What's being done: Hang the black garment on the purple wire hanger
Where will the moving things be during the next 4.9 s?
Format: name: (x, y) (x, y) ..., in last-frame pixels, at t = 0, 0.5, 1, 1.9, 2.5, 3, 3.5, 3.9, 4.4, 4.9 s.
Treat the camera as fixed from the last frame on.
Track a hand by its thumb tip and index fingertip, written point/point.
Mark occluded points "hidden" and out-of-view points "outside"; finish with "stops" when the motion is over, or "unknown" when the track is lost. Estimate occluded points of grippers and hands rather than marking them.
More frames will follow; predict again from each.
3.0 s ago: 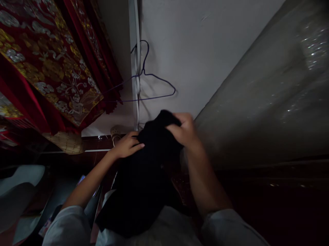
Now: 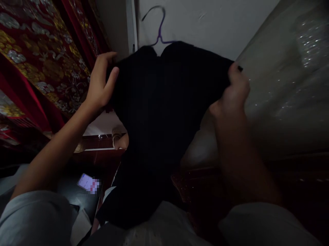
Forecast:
black garment: (157, 126) (128, 160) (124, 155) (138, 135) (140, 139) (141, 142) (136, 144) (141, 144) (140, 144) (143, 144)
purple wire hanger: (159, 44) (101, 103) (95, 106) (130, 74) (140, 81) (137, 81) stops
left hand: (123, 68)/(120, 56) (109, 109)/(113, 103) (96, 113)/(104, 112) (120, 116)/(128, 110) (126, 132)/(125, 127) (129, 123)/(129, 123) (125, 135)/(124, 138) (134, 139)/(128, 145) (135, 144)/(132, 134) (141, 147)/(142, 142)
right hand: (232, 61)/(216, 61) (142, 142)/(131, 131) (147, 115)/(142, 100) (186, 63)/(175, 73) (193, 86)/(182, 91) (176, 105)/(186, 98) unknown

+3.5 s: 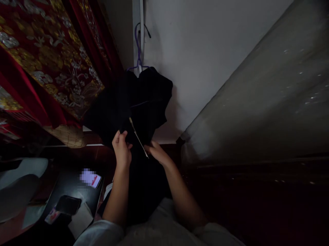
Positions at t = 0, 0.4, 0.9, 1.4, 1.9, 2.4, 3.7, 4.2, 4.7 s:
black garment: (139, 140) (144, 140) (144, 141) (147, 141) (146, 139) (145, 145) (141, 137) (141, 137) (140, 144)
left hand: (128, 131)/(127, 134) (138, 135)/(131, 142) (138, 140)/(135, 130) (144, 143)/(145, 138) (147, 143)/(147, 145) (134, 133)/(132, 134) (154, 144)/(156, 147) (125, 78)/(127, 82) (116, 123)/(122, 129)

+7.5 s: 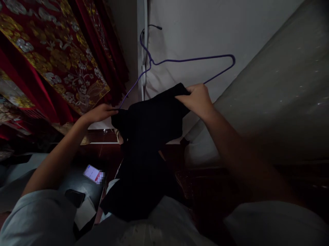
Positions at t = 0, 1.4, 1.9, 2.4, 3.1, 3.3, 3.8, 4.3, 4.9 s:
black garment: (144, 150) (142, 138) (152, 135) (153, 133) (149, 141) (146, 147) (131, 164) (128, 159) (142, 126)
purple wire hanger: (159, 74) (138, 68) (140, 66) (136, 63) (107, 68) (111, 72) (119, 110) (121, 106) (156, 57)
left hand: (120, 113)/(115, 119) (101, 72)/(97, 64) (130, 73)/(133, 69) (121, 71)/(119, 81) (113, 63)/(115, 73) (117, 67)/(123, 67) (135, 103)/(142, 92) (145, 103)/(156, 98) (137, 111)/(145, 101)
right hand: (176, 98)/(187, 100) (185, 95)/(184, 98) unknown

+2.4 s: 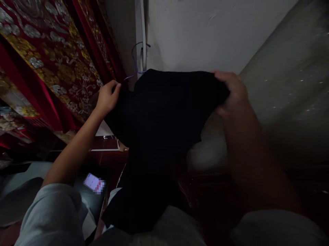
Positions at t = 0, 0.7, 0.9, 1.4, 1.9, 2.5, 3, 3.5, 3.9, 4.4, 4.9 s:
black garment: (154, 140) (151, 148) (148, 154) (134, 172) (130, 167) (143, 133) (147, 138) (148, 138) (148, 141) (148, 140) (145, 141)
purple wire hanger: (137, 75) (109, 79) (113, 83) (122, 118) (124, 115) (155, 69) (151, 83) stops
left hand: (123, 82)/(120, 90) (115, 74)/(116, 83) (119, 78)/(124, 78) (136, 111)/(143, 101) (146, 112)/(156, 106) (138, 119)/(146, 109) (150, 146)/(143, 147) (153, 146)/(136, 136) (149, 146)/(150, 147) (145, 146)/(145, 151) (149, 144)/(148, 149)
right hand: (213, 72)/(207, 78) (196, 100)/(192, 103) (201, 91)/(204, 72) (170, 108)/(175, 76) (151, 128)/(147, 100) (178, 101)/(181, 66) (173, 112)/(178, 82) (150, 139)/(153, 140) (151, 143)/(152, 140) (151, 144)/(159, 144) (155, 89)/(164, 94)

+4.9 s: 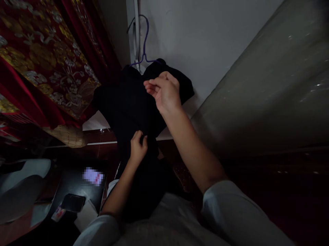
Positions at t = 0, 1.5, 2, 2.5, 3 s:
black garment: (141, 133) (141, 131) (137, 130) (146, 153) (151, 164)
left hand: (146, 136)/(145, 141) (146, 89)/(147, 90) (90, 66)/(94, 71) (121, 122)/(129, 122) (147, 127)/(148, 127)
right hand: (150, 75)/(161, 81) (149, 90)/(159, 91) (151, 104)/(156, 104) (157, 128)/(155, 121) (154, 126)/(143, 125)

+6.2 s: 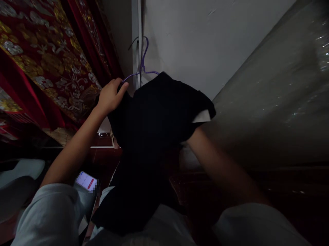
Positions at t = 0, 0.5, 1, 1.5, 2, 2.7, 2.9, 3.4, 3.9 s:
black garment: (147, 143) (151, 140) (142, 152) (123, 176) (130, 148) (138, 138) (138, 138) (142, 139) (142, 139)
purple wire hanger: (142, 75) (147, 75) (124, 99) (96, 128) (128, 74) (136, 79) stops
left hand: (127, 84)/(125, 86) (116, 94)/(117, 94) (112, 70)/(125, 77) (102, 127)/(104, 130) (98, 100)/(99, 88) (135, 135)/(137, 129) (141, 133)/(140, 133) (144, 141)/(131, 123) (143, 145)/(135, 126)

